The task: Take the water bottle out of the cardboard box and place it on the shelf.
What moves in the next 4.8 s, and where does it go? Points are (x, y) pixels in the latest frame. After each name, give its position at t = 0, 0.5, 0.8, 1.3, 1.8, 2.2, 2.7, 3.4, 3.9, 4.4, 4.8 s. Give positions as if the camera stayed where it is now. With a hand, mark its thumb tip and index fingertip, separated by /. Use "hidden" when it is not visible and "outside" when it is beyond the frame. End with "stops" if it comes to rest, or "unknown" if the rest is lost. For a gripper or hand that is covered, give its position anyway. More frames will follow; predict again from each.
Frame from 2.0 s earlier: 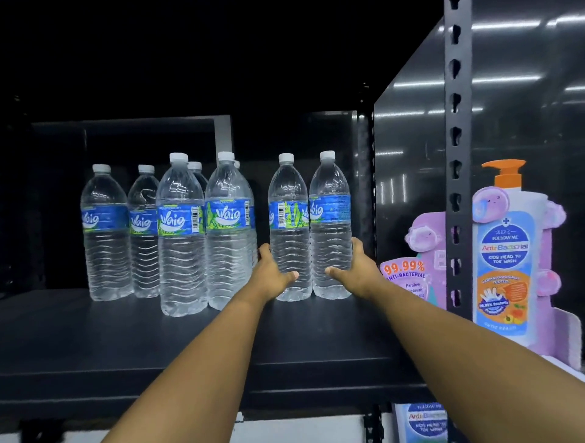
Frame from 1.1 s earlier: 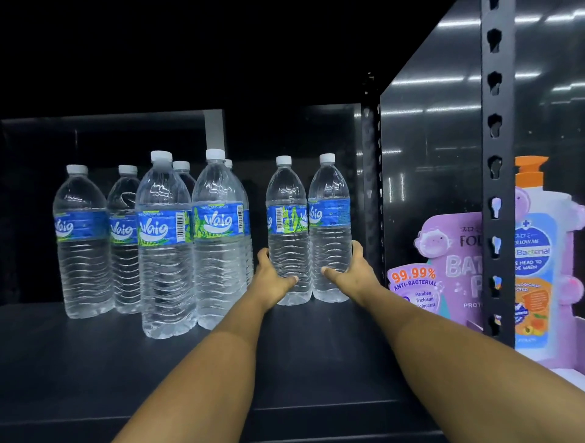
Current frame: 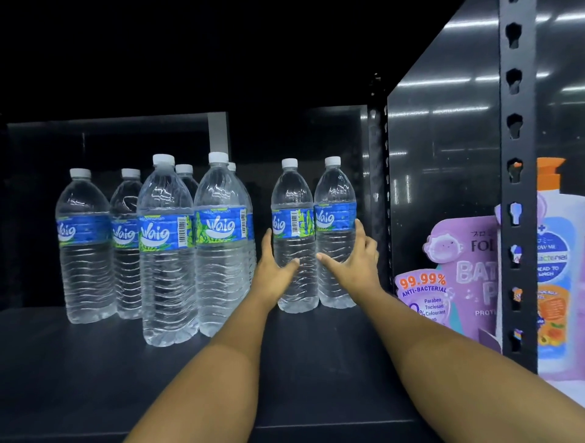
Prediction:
left hand: (299, 259)/(271, 227) (302, 265)/(274, 231) (305, 270)/(272, 233) (303, 269)/(277, 229) (308, 271)/(277, 232) (306, 272)/(277, 229) (306, 275)/(275, 233) (308, 276)/(277, 233) (308, 275)/(271, 236) (308, 298)/(285, 262) (305, 323)/(289, 305)
right hand: (316, 254)/(359, 219) (319, 257)/(359, 222) (327, 262)/(359, 226) (329, 262)/(357, 219) (326, 262)/(359, 218) (331, 263)/(361, 218) (324, 267)/(359, 220) (324, 267)/(360, 222) (325, 270)/(362, 228) (337, 295)/(352, 263) (335, 316)/(348, 303)

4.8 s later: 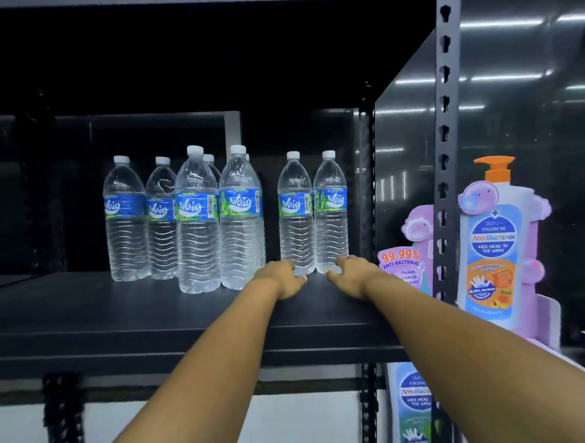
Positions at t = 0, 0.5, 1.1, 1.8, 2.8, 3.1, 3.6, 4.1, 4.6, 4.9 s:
left hand: (304, 276)/(292, 266) (292, 282)/(281, 273) (325, 314)/(299, 292) outside unknown
right hand: (326, 270)/(337, 264) (321, 277)/(336, 262) (367, 317)/(378, 287) outside unknown

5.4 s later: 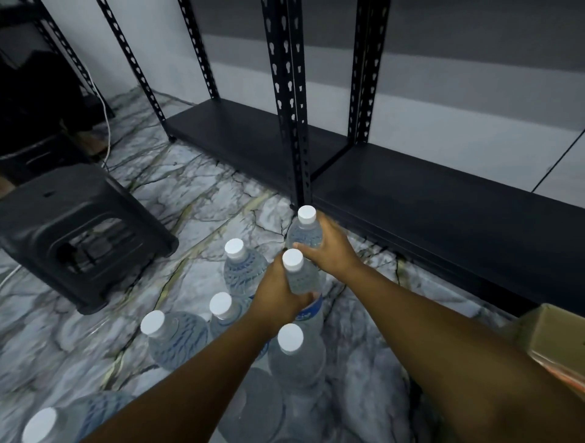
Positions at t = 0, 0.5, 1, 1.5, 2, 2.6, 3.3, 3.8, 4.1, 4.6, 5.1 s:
clear water bottle with blue label: (303, 294) (331, 293) (352, 283) (358, 276) (364, 273) (359, 273) (351, 281) (349, 260) (358, 228) hidden hidden
clear water bottle with blue label: (306, 237) (376, 277) (396, 289) (400, 285) (401, 279) (398, 279) (396, 288) (397, 274) (416, 250) outside hidden
left hand: (317, 290)/(303, 257) (341, 287)/(331, 249) (376, 278)/(354, 237) (377, 271)/(355, 223) (378, 271)/(361, 219) (375, 266)/(353, 221) (364, 267)/(359, 228) (358, 242)/(350, 200) (367, 213)/(359, 161) outside unknown
right hand: (292, 245)/(305, 213) (364, 268)/(371, 238) (380, 270)/(412, 243) (383, 268)/(413, 237) (381, 264)/(415, 226) (379, 259)/(408, 225) (377, 257)/(404, 225) (379, 243)/(407, 204) (397, 210)/(428, 165) outside unknown

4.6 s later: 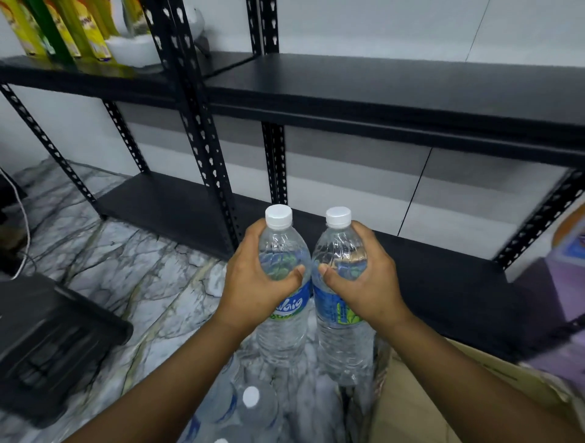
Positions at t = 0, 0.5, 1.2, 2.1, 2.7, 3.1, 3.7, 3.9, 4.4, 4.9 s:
clear water bottle with blue label: (282, 289) (301, 4) hidden hidden hidden hidden hidden hidden hidden hidden
clear water bottle with blue label: (343, 296) (537, 8) hidden hidden hidden hidden hidden hidden hidden hidden
left hand: (304, 269)/(281, 219) outside unknown
right hand: (321, 266)/(342, 221) outside unknown

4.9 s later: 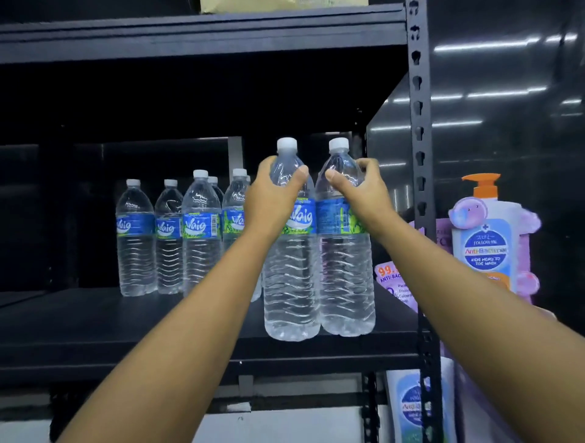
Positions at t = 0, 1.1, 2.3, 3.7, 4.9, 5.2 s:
clear water bottle with blue label: (345, 238) (344, 236) (324, 232) stops
left hand: (304, 165)/(279, 155) (305, 299)/(260, 251) (299, 275)/(266, 245) (306, 254)/(266, 227) (293, 261)/(267, 229) (295, 260)/(267, 229)
right hand: (326, 172)/(347, 163) (340, 288)/(366, 245) (318, 268)/(341, 243) (314, 247)/(341, 220) (320, 252)/(344, 216) (319, 251)/(345, 219)

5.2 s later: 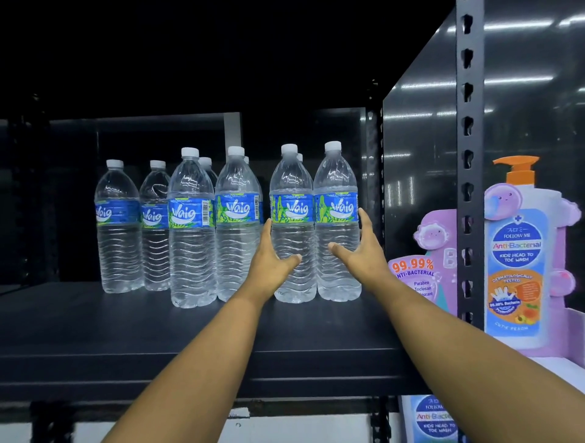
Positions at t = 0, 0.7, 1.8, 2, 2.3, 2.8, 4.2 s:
left hand: (300, 255)/(268, 218) (300, 254)/(268, 219) (298, 320)/(277, 302) (305, 338)/(276, 314) (334, 408)/(293, 360) outside unknown
right hand: (329, 245)/(359, 208) (329, 253)/(353, 222) (326, 317)/(351, 300) (336, 337)/(360, 312) (381, 402)/(400, 357) outside unknown

